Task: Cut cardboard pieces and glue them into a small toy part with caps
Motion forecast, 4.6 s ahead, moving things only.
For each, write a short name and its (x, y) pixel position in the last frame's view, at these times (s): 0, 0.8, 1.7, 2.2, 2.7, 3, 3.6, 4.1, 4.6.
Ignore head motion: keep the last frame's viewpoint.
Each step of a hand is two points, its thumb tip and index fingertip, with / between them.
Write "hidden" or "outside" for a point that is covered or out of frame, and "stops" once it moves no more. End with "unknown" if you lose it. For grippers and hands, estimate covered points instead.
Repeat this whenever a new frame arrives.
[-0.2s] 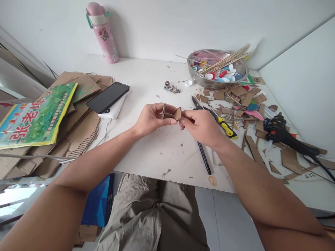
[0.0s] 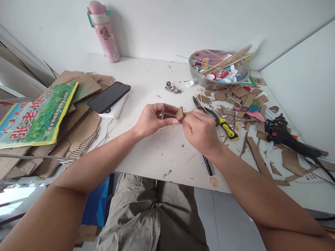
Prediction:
small U-shaped cardboard piece: (173, 114) (180, 110) (177, 115) (179, 118) stops
thin pinkish stick: (171, 115) (178, 110) hidden hidden hidden hidden hidden hidden hidden
left hand: (184, 124)/(179, 115) (177, 114)/(179, 110) (182, 127)/(185, 108) (185, 128)/(189, 111) (185, 131)/(189, 110) (187, 128)/(189, 122) (188, 129)/(190, 118) (186, 130)/(191, 112) (189, 131)/(189, 116)
right hand: (178, 116)/(178, 128) (186, 110)/(186, 121) (180, 114)/(174, 120) (177, 118)/(173, 120) (178, 116)/(174, 121) (175, 118)/(171, 122) (177, 117)/(173, 122) (175, 116)/(172, 120) (179, 115)/(173, 121)

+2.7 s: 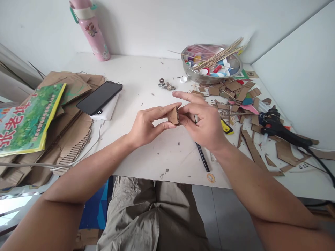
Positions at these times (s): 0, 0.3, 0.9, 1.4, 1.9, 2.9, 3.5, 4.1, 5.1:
small U-shaped cardboard piece: (174, 116) (173, 115) (173, 115) (174, 116) (174, 117) (173, 117) (174, 109) (171, 98) (168, 106)
thin pinkish stick: hidden hidden hidden hidden hidden hidden hidden (172, 105) (156, 98)
left hand: (179, 129)/(183, 107) (181, 126)/(184, 119) (182, 126)/(184, 115) (180, 128)/(185, 109) (183, 129)/(183, 113) (179, 128)/(183, 111) (174, 111)/(164, 112) (173, 109)/(169, 112) (166, 108)/(158, 111)
right hand: (172, 114)/(169, 119) (169, 116)/(166, 120) (171, 115)/(167, 120) (170, 114)/(167, 118) (173, 113)/(168, 119) (174, 112)/(169, 119) (180, 106)/(171, 109) (166, 107)/(170, 117) (176, 103)/(173, 101)

